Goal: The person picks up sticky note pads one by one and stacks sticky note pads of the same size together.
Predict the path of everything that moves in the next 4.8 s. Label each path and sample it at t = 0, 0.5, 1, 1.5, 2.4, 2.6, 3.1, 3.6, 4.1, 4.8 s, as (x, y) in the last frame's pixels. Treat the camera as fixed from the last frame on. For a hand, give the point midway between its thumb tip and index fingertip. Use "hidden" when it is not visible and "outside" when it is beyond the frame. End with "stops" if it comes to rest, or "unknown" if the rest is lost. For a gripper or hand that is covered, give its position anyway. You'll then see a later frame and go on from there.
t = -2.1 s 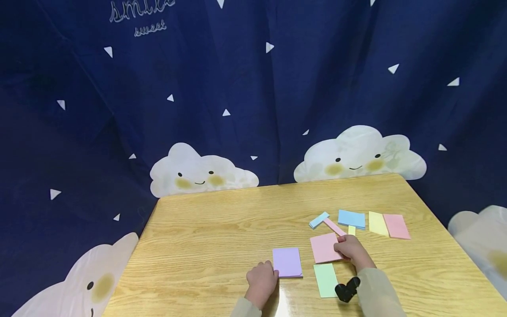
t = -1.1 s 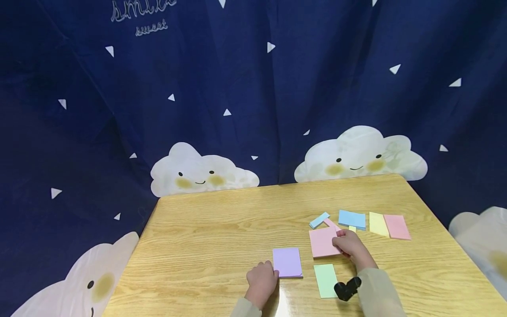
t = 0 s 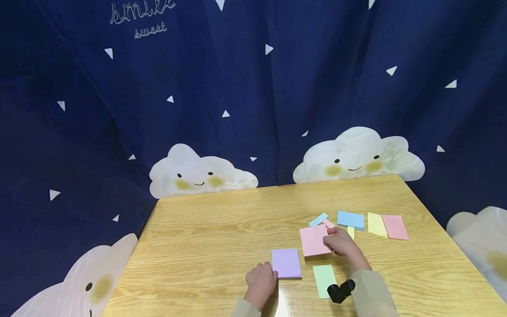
pink square sticky note pad: (315, 240) (308, 242) (303, 245) (298, 247) (288, 257) (286, 258) stops
right hand: (328, 238) (320, 239) (315, 242) (310, 244) (300, 256) (299, 258) (300, 260) (299, 260) (305, 250) (333, 235)

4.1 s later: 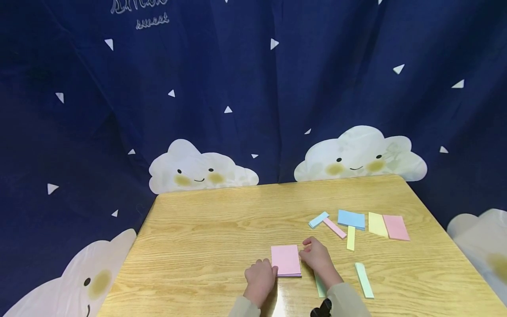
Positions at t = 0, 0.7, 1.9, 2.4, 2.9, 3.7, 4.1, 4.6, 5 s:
narrow yellow sticky note pad: (351, 238) (351, 238) (352, 234) (351, 234) (352, 235) (352, 239) (358, 243) (362, 242) (365, 246)
right hand: (306, 249) (334, 234) (352, 241) (352, 242) (356, 245) (358, 246) (362, 245) (365, 242) (369, 243)

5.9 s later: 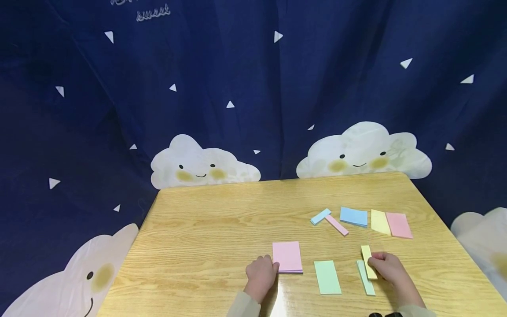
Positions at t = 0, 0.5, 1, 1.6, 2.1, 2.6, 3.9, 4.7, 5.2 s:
narrow yellow sticky note pad: (369, 262) (367, 275) stops
right hand: (372, 261) (370, 274) (370, 276) (370, 277) (375, 261) (372, 241) (349, 227) (342, 227) (346, 235)

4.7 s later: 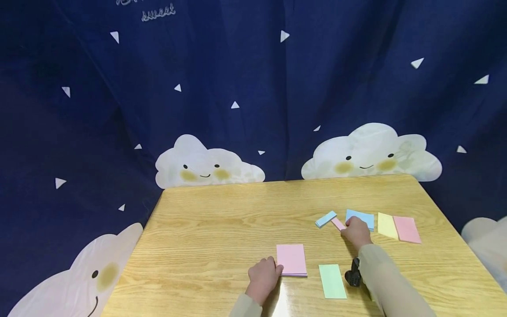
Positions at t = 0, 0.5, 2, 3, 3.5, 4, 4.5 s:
narrow pink sticky note pad: (341, 226) (347, 232) (361, 238) (366, 248) (371, 256) (374, 264) (376, 273)
right hand: (347, 230) (352, 238) (365, 238) (370, 250) (374, 259) (378, 267) (379, 276)

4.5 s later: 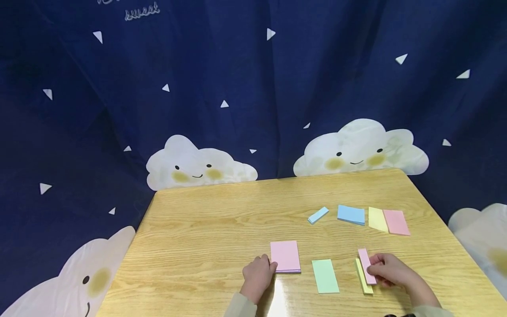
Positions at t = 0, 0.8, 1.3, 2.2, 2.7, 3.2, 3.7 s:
right hand: (370, 269) (369, 277) (369, 276) (369, 275) (386, 244) unknown

